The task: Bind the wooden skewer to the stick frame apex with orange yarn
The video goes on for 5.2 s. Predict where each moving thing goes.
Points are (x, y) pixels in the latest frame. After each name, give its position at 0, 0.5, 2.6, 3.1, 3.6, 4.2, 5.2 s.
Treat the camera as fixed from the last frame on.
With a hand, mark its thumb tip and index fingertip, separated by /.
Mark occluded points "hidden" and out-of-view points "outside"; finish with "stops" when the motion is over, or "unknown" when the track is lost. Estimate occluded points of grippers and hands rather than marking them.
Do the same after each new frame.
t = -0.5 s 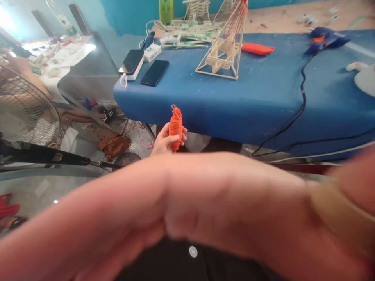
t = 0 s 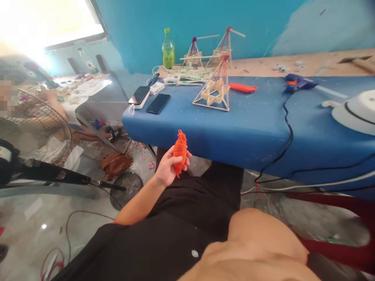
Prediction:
orange yarn skein: (180, 153) (185, 141) (151, 141) (136, 133) (159, 106) (166, 117) (171, 109)
left hand: (184, 157)/(185, 148) (184, 135)/(189, 132) (160, 155)/(159, 148) (140, 141)/(145, 144) (170, 117)/(175, 108) (171, 113)/(173, 116) (179, 124)/(173, 125)

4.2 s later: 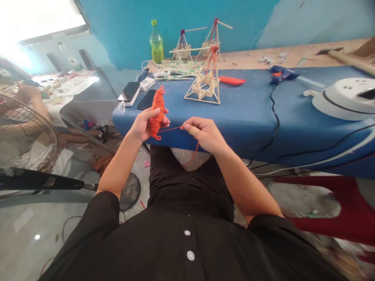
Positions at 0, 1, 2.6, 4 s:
orange yarn skein: (157, 113) (163, 105) (180, 85) (191, 125)
orange utility knife: (231, 80) (231, 80) (210, 132) (359, 36)
left hand: (162, 108)/(165, 112) (171, 119)/(165, 121) (178, 103)/(174, 98) (204, 129)/(198, 129)
right hand: (182, 127)/(182, 131) (278, 84)/(276, 88) (211, 139)/(208, 136) (332, 58)/(353, 52)

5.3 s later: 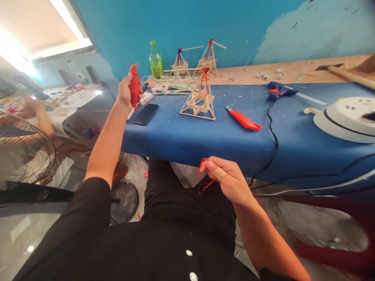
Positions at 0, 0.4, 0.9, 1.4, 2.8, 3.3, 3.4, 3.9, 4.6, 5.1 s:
orange yarn skein: (135, 87) (162, 92) (161, 95) stops
cut length of orange yarn: (203, 176) (203, 183) (201, 183) (188, 161) (200, 116) (220, 86) (216, 79) (235, 62) (185, 125) (195, 126)
left hand: (133, 65)/(139, 84) (161, 99)/(160, 87) (165, 94)/(164, 84) (187, 167)/(193, 166) (161, 122)/(161, 127) (137, 150)/(135, 151) (137, 152)/(136, 154) (148, 169)/(147, 171) (160, 74)/(157, 84) (160, 82)/(162, 83)
right hand: (204, 161)/(201, 175) (199, 169)/(197, 182) (194, 171)/(190, 180) (188, 163)/(182, 150) (249, 108)/(247, 115) unknown

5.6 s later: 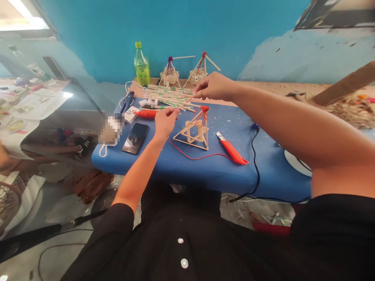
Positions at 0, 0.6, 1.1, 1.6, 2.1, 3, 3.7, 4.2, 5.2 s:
cut length of orange yarn: (196, 158) (199, 157) (196, 157) (197, 156) (199, 155) (198, 155) (200, 152) (203, 148) (204, 152)
wooden skewer: (187, 101) (203, 104) (189, 105) (187, 104) (187, 104) (187, 103) (190, 103) (192, 102) hidden
left hand: (178, 110)/(180, 113) (191, 108)/(191, 113) (182, 114)/(184, 116) (191, 113)/(193, 116) (201, 111)/(202, 111) (204, 107)/(202, 110) (205, 106)/(192, 119) (209, 105)/(202, 117) (207, 110)/(215, 91)
right hand: (191, 98)/(195, 97) (209, 101)/(212, 102) (198, 106)/(198, 107) (194, 108)/(196, 107) (192, 108)/(191, 103) (201, 110)/(202, 111) (208, 105)/(209, 108) (211, 115)/(212, 115) (208, 111)/(209, 114)

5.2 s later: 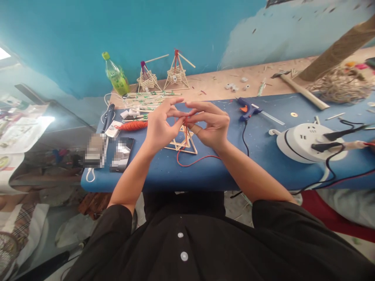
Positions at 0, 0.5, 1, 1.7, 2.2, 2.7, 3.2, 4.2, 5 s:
left hand: (183, 120)/(186, 100) (185, 120)/(186, 94) (184, 120)/(187, 92) (183, 119)/(187, 89) (184, 118)/(187, 90) (188, 118)/(183, 85) (189, 119)/(183, 85) (181, 116)/(186, 119) (176, 118)/(176, 121)
right hand: (183, 123)/(184, 124) (184, 121)/(187, 120) (199, 117)/(206, 109) (195, 117)/(202, 107) (192, 125)/(201, 111) (188, 119)/(193, 118) (186, 116)/(190, 116) (186, 115)/(185, 117) (199, 117)/(194, 120)

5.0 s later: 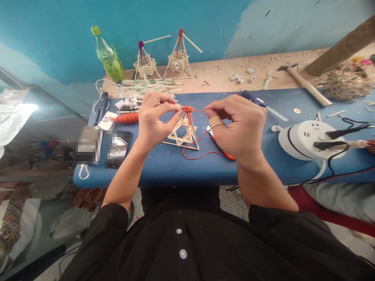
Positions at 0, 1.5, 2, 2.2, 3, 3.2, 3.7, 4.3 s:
cut length of orange yarn: (191, 158) (198, 158) (199, 158) (201, 157) (197, 159) (197, 158) (195, 157) (195, 155)
left hand: (181, 111)/(180, 114) (185, 106)/(178, 114) (191, 110)/(188, 116) (194, 109)/(195, 112) (195, 116)/(196, 87) (192, 118)/(196, 82) (187, 115)/(187, 70) (185, 117)/(192, 66)
right hand: (209, 111)/(203, 114) (199, 99)/(202, 113) (208, 104)/(209, 114) (199, 118)/(206, 113) (189, 108)/(198, 102) (193, 105)/(196, 107) (190, 112)/(191, 114) (188, 115)/(191, 111)

